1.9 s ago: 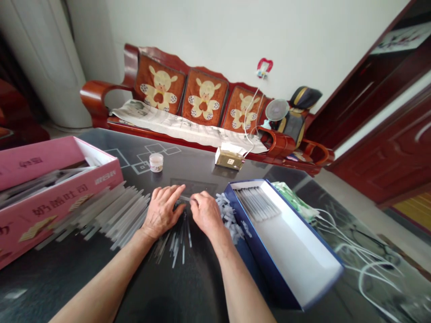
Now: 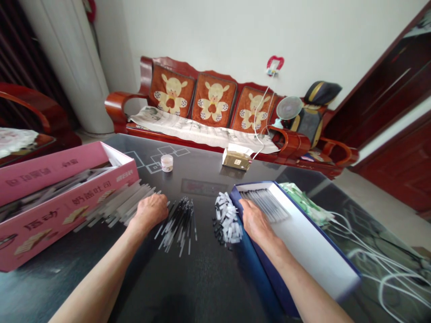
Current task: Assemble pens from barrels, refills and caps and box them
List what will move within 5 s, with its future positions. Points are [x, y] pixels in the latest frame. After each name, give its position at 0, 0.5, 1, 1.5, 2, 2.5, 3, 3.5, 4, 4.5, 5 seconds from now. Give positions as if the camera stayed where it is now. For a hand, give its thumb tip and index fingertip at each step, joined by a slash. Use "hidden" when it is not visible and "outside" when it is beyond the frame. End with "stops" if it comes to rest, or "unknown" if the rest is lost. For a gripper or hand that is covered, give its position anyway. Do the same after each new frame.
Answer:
frosted pen barrel: hidden [171, 202] [184, 202] [181, 198] [181, 193] [179, 186] [188, 190] [179, 193] [176, 192] [180, 198] [179, 203]
thin black pen refill: hidden hidden [195, 212] [197, 197] [208, 194] [206, 191] [209, 191] [207, 189] [201, 192] [202, 198] [200, 200]
left hand: [163, 207]/[163, 208] [168, 200]/[169, 200] [189, 200]/[189, 198] [190, 197]/[190, 192] [187, 195]/[189, 189] [174, 179]/[173, 177] [185, 196]/[188, 183] [187, 194]/[191, 185] [184, 192]/[187, 188] [193, 202]/[197, 194] [195, 204]/[199, 197]
right hand: [247, 210]/[238, 201] [237, 206]/[233, 196] [199, 218]/[200, 220] [201, 208]/[200, 209] [207, 199]/[208, 195] [212, 198]/[209, 195] [205, 200]/[206, 197] [204, 201]/[206, 193] [217, 195]/[211, 194] [211, 196]/[211, 192] [210, 196]/[209, 195]

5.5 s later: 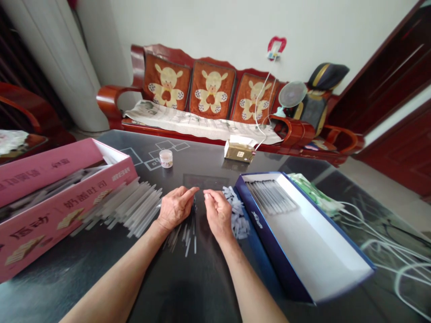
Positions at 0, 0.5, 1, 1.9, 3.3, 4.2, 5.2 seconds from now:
pile of translucent pen caps: [236, 214] [231, 213] [229, 204] [226, 200] [219, 198] stops
right hand: [209, 195]/[203, 192] [224, 232]/[226, 212] [217, 223]/[218, 209] [202, 207]/[203, 200] [207, 216]/[203, 215] [205, 195]/[205, 190] [202, 196]/[201, 194]

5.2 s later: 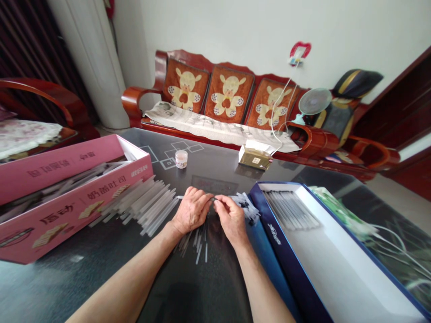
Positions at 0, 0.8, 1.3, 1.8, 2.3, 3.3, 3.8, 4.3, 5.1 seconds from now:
translucent pen cap: hidden hidden hidden hidden hidden [225, 206] [223, 198] [220, 200] [217, 201]
left hand: [211, 203]/[214, 198] [212, 206]/[216, 201] [212, 207]/[219, 199] [198, 186]/[201, 190] [198, 187]/[199, 179] [210, 203]/[215, 194] [211, 204]/[216, 196] [212, 206]/[216, 198] [212, 206]/[210, 207]
right hand: [217, 201]/[215, 199] [220, 203]/[217, 204] [219, 202]/[215, 207] [211, 205]/[207, 210] [225, 200]/[219, 200] [229, 211]/[221, 206] [228, 196]/[230, 193] [228, 196]/[231, 194] [221, 199]/[220, 196]

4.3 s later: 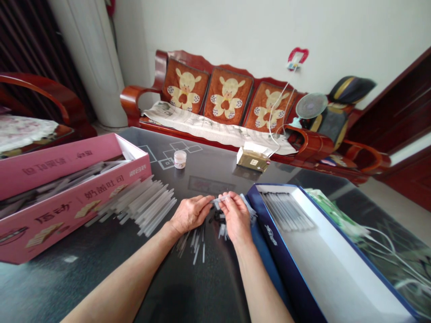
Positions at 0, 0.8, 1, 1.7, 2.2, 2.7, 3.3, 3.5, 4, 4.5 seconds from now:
frosted pen barrel: [199, 205] [199, 206] [199, 205] [221, 196] [276, 209] hidden hidden hidden hidden hidden
translucent pen cap: [219, 200] [216, 202] [215, 203] [238, 203] hidden hidden hidden hidden hidden hidden
left hand: [210, 206]/[214, 199] [211, 206]/[208, 208] [211, 206]/[208, 207] [209, 204]/[213, 188] [200, 196]/[203, 183] [194, 190]/[196, 181] [181, 181]/[181, 173] [178, 182]/[180, 177] [191, 214]/[192, 213] [174, 214]/[168, 219]
right hand: [226, 197]/[229, 195] [220, 200]/[219, 197] [219, 199]/[218, 197] [243, 205]/[238, 203] [287, 225]/[282, 225] [281, 211]/[281, 218] [222, 227]/[217, 227] [223, 226]/[218, 226] [213, 236]/[207, 229] [214, 235]/[207, 233]

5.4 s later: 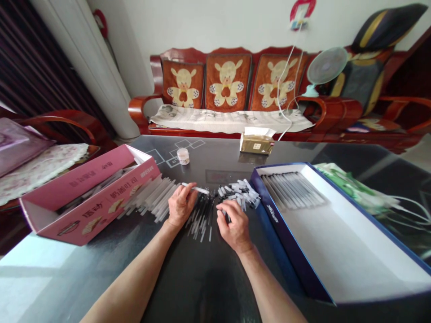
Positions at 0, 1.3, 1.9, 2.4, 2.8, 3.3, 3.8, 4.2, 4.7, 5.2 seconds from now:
frosted pen barrel: [195, 188] [192, 191] [190, 191] [191, 192] [192, 194] stops
thin black pen refill: [226, 216] [219, 216] [221, 180] [222, 183] [221, 186] [209, 193] hidden hidden hidden hidden
small black pen end plug: hidden hidden hidden hidden hidden hidden hidden [215, 181] [209, 192] [208, 192]
left hand: [196, 191]/[196, 185] [197, 192]/[198, 183] [198, 192]/[200, 184] [199, 193]/[203, 185] [203, 196]/[207, 188] [204, 196]/[208, 188] [200, 194]/[207, 185] [200, 194]/[206, 185] [202, 194]/[206, 186] [204, 197]/[209, 189]
right hand: [223, 211]/[218, 208] [229, 225]/[228, 229] [241, 180]/[239, 178] [236, 182]/[234, 181] [234, 182]/[238, 180] [212, 193]/[209, 194] [222, 182]/[222, 184] [216, 182]/[216, 184] [211, 192]/[211, 189] [210, 193]/[209, 189]

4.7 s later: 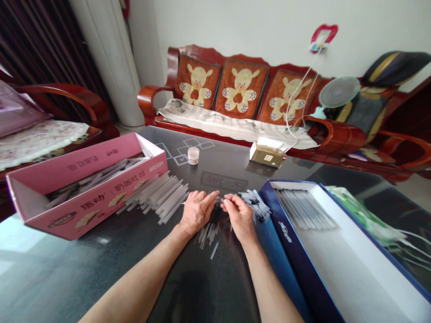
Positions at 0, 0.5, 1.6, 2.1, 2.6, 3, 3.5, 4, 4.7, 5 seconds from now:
frosted pen barrel: [201, 200] [202, 202] [202, 202] [203, 202] [203, 203] [207, 200] [201, 191] [201, 193] [209, 200] [211, 199]
left hand: [214, 201]/[218, 193] [216, 204]/[220, 197] [217, 206]/[221, 198] [218, 207]/[221, 199] [219, 208]/[221, 200] [217, 206]/[220, 195] [203, 188]/[206, 189] [204, 189]/[205, 185] [212, 202]/[217, 192] [213, 202]/[219, 194]
right hand: [225, 201]/[225, 198] [224, 202]/[222, 197] [224, 204]/[222, 203] [224, 205]/[222, 204] [226, 203]/[224, 210] [225, 201]/[223, 202] [205, 208]/[200, 219] [234, 202]/[231, 202] [231, 196]/[230, 196] [235, 197]/[232, 194]

